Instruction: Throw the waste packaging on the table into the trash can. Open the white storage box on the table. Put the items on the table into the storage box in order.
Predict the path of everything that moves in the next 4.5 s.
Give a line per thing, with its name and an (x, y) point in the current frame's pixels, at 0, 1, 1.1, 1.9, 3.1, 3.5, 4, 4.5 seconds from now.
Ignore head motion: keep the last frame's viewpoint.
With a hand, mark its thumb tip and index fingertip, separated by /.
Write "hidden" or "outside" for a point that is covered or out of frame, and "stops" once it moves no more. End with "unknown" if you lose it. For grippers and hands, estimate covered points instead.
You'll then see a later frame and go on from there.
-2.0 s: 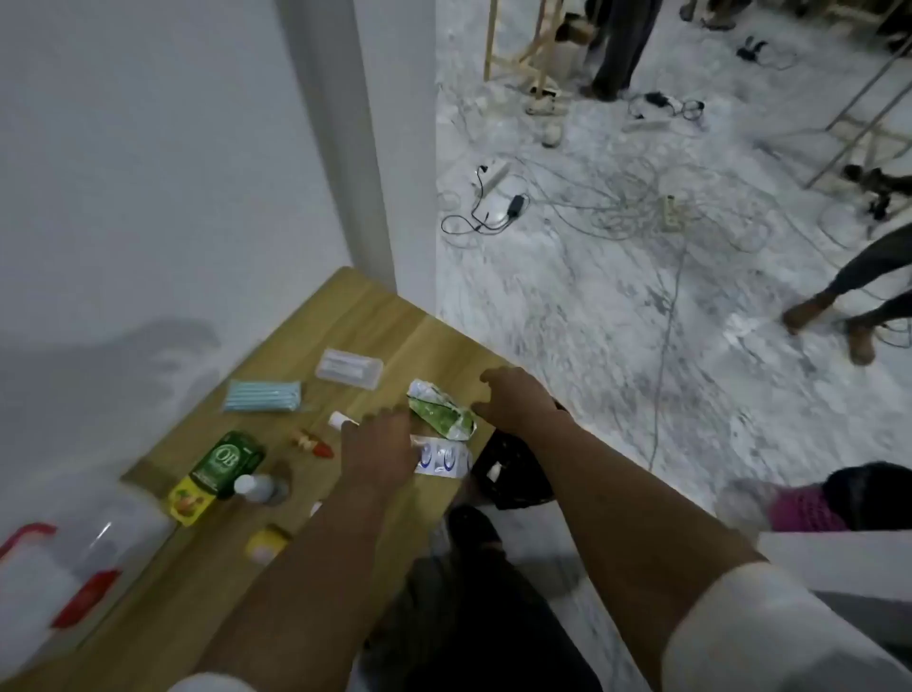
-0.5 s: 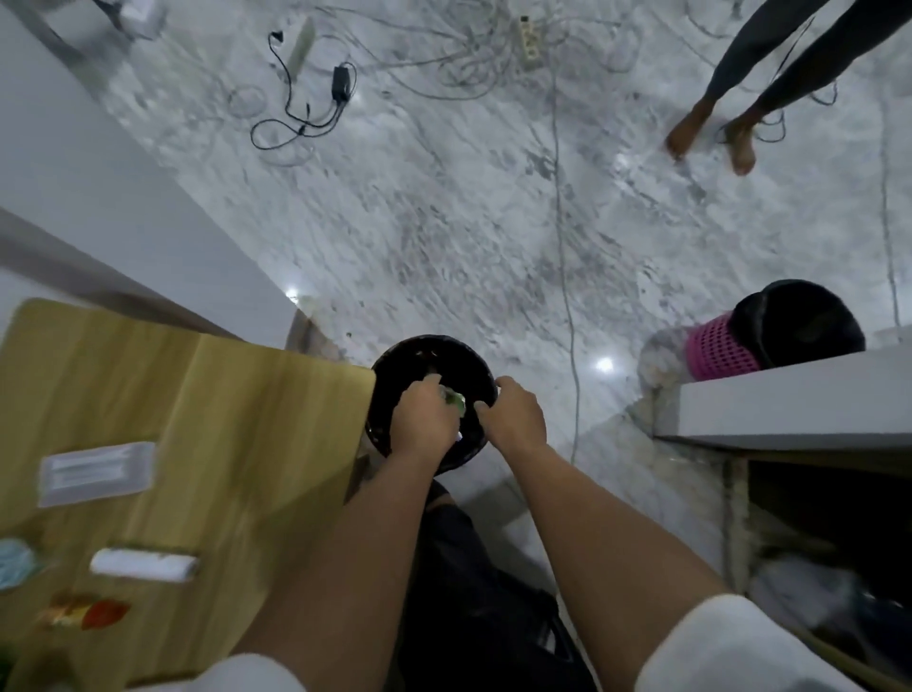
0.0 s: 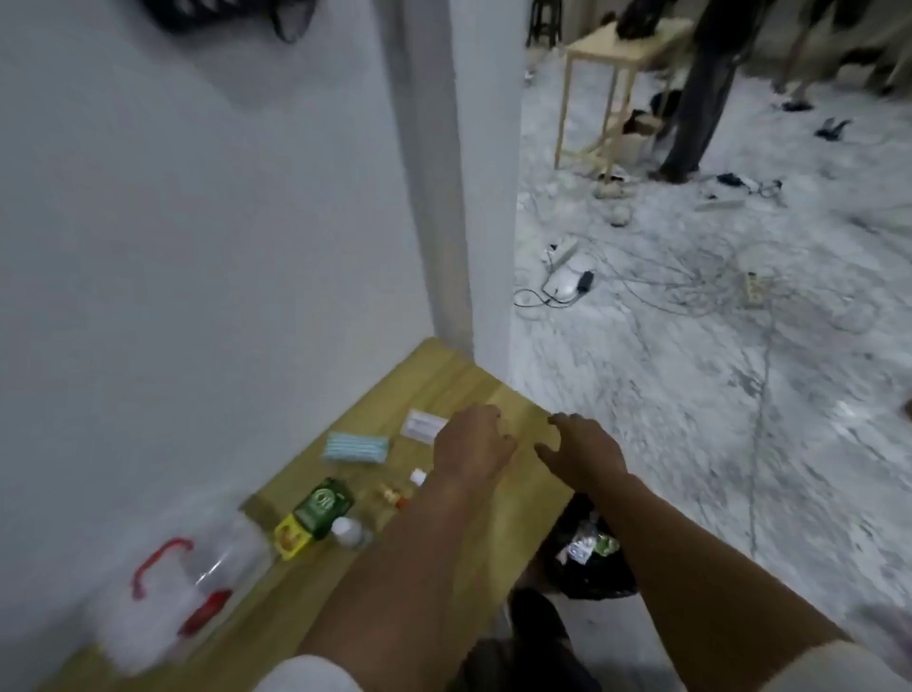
white storage box with red latch: (182, 588) (204, 651) (214, 682) outside outside outside stops
green and yellow carton: (312, 517) (312, 517) (312, 517) (312, 517) (312, 517) (297, 541) (246, 590) (266, 680)
left hand: (512, 435)/(500, 416) (147, 657)/(75, 660) (155, 690)/outside outside outside outside outside outside
right hand: (535, 446)/(552, 419) (202, 594)/(221, 580) (216, 623)/(233, 607) outside (294, 539)/(278, 521) (324, 532)/(310, 520) (267, 603)/(242, 560) (279, 653)/(253, 652)

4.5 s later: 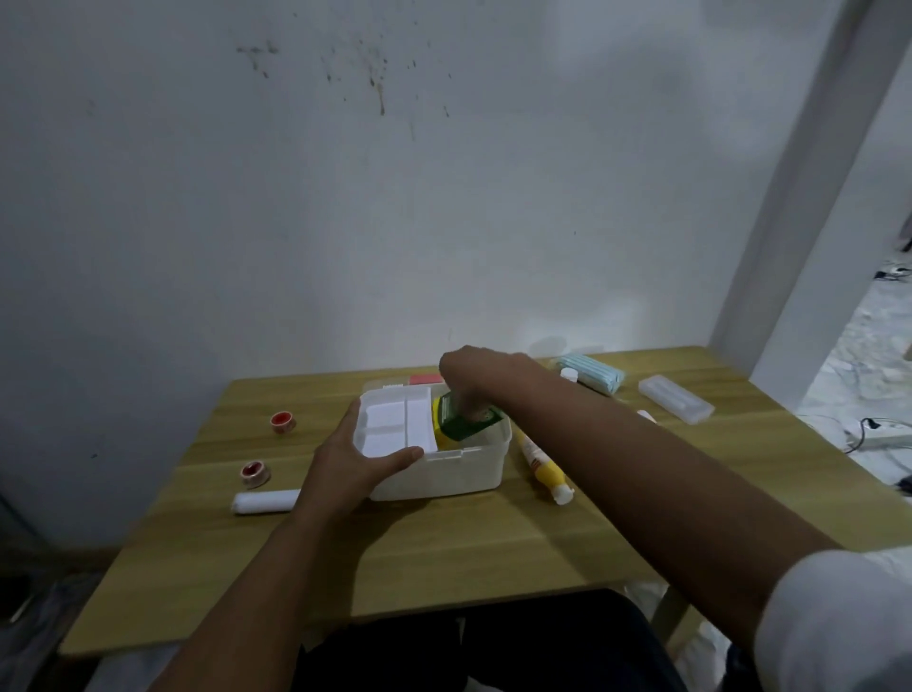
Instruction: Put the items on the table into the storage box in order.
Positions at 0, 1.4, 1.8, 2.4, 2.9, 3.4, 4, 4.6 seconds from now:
white storage box with red latch: (433, 442) (441, 424) stops
clear plastic case: (675, 398) hidden (701, 402) (623, 336) (469, 406) (462, 401) (454, 395) hidden
left hand: (418, 452)/(370, 394) (427, 435)/(380, 382) stops
right hand: (480, 415)/(467, 395) (605, 373)/(606, 362) (633, 379)/(631, 369) (625, 362)/(643, 344) (487, 406)/(476, 386) (447, 419)/(441, 400) (458, 397)/(459, 378) (601, 384)/(610, 378)

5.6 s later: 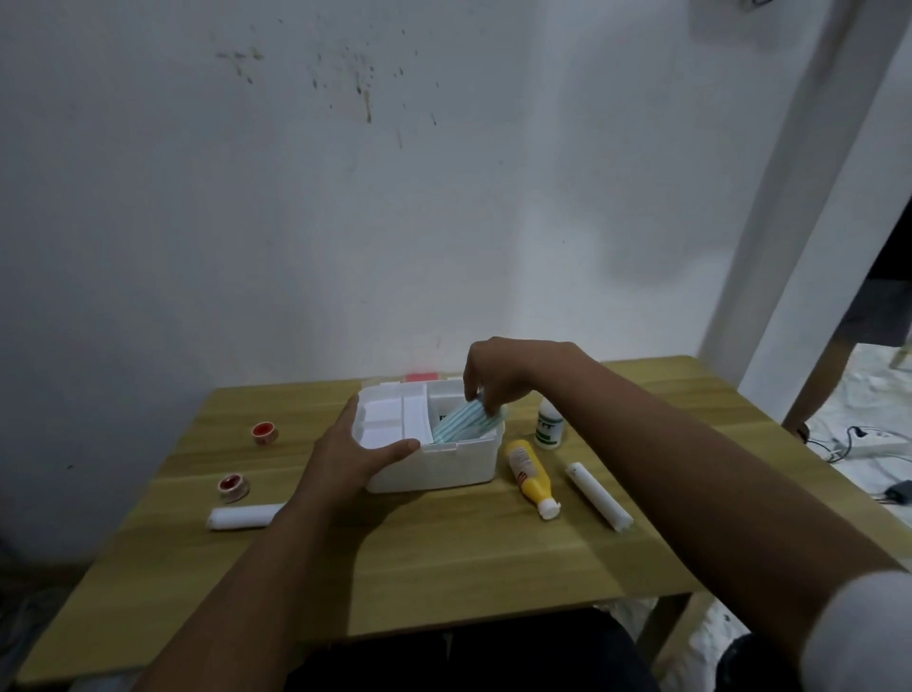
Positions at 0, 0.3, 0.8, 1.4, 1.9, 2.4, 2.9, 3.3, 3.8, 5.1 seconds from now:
white bottle with green label: (549, 424) (549, 424) (549, 424) (549, 424) (549, 424) (528, 359) (469, 414) (469, 405) stops
yellow bottle with white cap: (530, 477) (530, 477) (530, 477) (530, 477) (530, 477) (530, 477) (530, 477) (530, 477) (525, 463) (479, 416)
right hand: (492, 410)/(471, 395) (489, 413)/(469, 400) (485, 422)/(465, 410) (442, 441)/(439, 435) (533, 385)/(539, 368) (523, 338)/(524, 322) (465, 392)/(458, 372) (519, 392)/(515, 387) (521, 453)/(551, 457) (503, 375)/(519, 376)

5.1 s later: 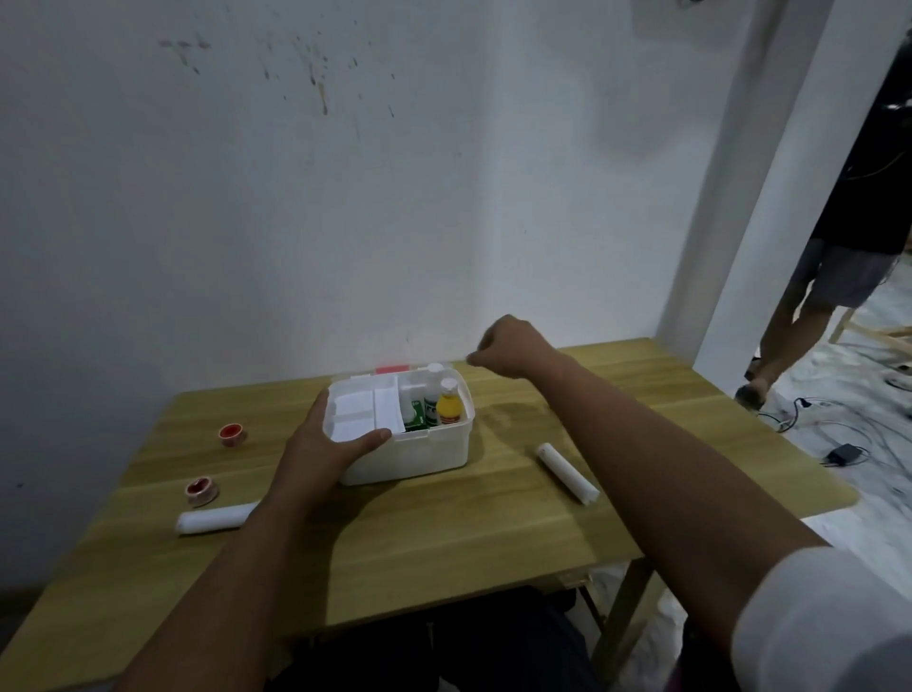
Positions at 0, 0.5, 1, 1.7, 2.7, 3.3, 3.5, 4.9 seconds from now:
small bottle with red cap: hidden (547, 408) (443, 347) hidden (429, 416) stops
white gauze roll: (610, 422) (610, 422) (610, 422) (610, 422) (614, 437) (569, 441) (589, 461) (467, 370)
white gauze roll: (567, 472) (567, 472) (567, 472) (567, 472) (567, 472) (575, 473) (574, 472) (455, 381)
right hand: (471, 363)/(487, 363) (558, 421)/(560, 415) (445, 352)/(456, 337) (432, 401)/(419, 400) (541, 466)/(587, 424) (532, 455)/(561, 430) (539, 463)/(578, 447) (438, 382)/(463, 346)

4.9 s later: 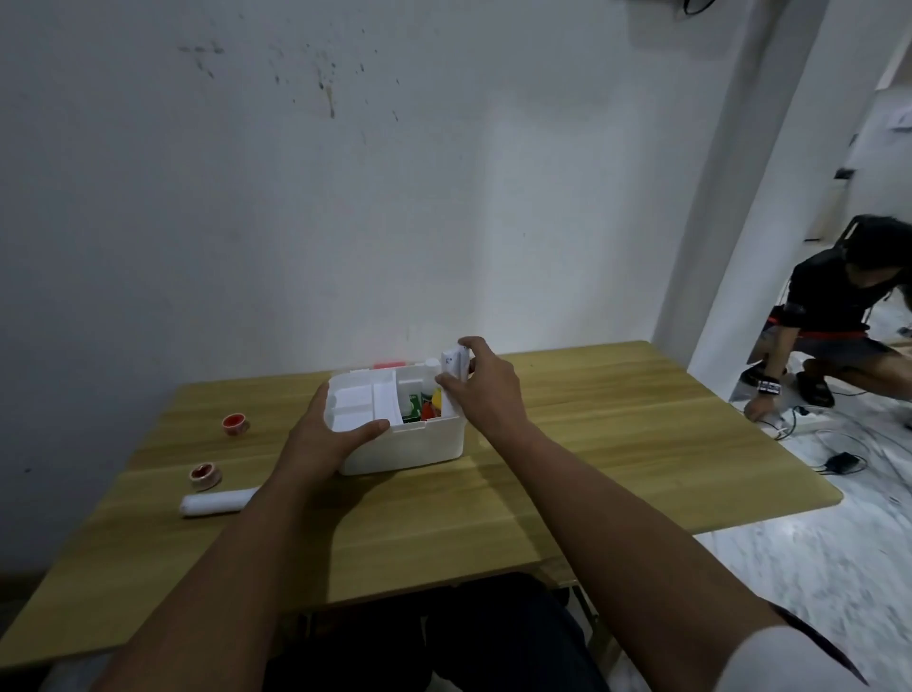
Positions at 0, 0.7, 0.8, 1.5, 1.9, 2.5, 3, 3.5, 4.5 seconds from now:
white gauze roll: (462, 364) (461, 396) (461, 402) stops
white gauze roll: (450, 374) (444, 404) (441, 408) stops
white gauze roll: (219, 501) (219, 501) (219, 501) (219, 501) (235, 502) (332, 378) (358, 391) (381, 402) (381, 402)
red and white tape roll: (204, 475) (204, 475) (204, 475) (204, 475) (204, 475) (204, 475) (204, 475) (204, 473) (246, 432)
left hand: (386, 425)/(343, 380) (386, 425)/(344, 380) (385, 425)/(342, 381) (314, 410)/(279, 385) (224, 503)/(222, 491) (342, 376)/(321, 360) (371, 371)/(353, 387) (210, 471)/(190, 490) (269, 433)/(249, 423)
right hand: (435, 376)/(460, 342) (437, 397)/(441, 391) (440, 402)/(441, 400) (422, 432)/(432, 371) (419, 431)/(432, 369) (421, 432)/(437, 369) (420, 432)/(433, 370) (418, 432)/(434, 367) (431, 437)/(443, 367)

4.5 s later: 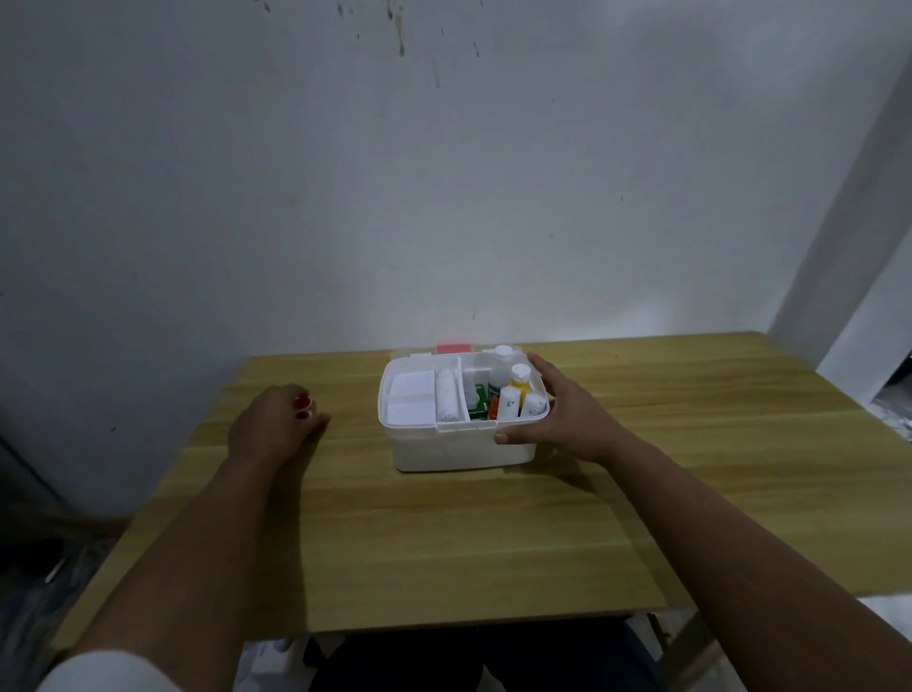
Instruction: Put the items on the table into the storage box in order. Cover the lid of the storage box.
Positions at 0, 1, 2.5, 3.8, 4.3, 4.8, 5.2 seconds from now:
white storage box with red latch: (463, 411) (466, 413) (464, 411) (464, 419) (466, 422) (466, 418) (474, 384)
red and white tape roll: (304, 414) hidden (404, 414) hidden hidden hidden hidden
red tape roll: (302, 402) (425, 402) (422, 407) hidden hidden hidden hidden
left hand: (326, 417)/(307, 404) (430, 405)/(424, 413) (390, 332)/(395, 356) (417, 383)/(404, 358) (435, 391)/(396, 356) (450, 448)/(400, 360) (462, 406)/(415, 332)
right hand: (504, 441)/(521, 360) (503, 445)/(519, 360) (516, 327)/(506, 356) (510, 369)/(515, 360) (494, 390)/(522, 360) (479, 443)/(522, 360) (492, 416)/(524, 335)

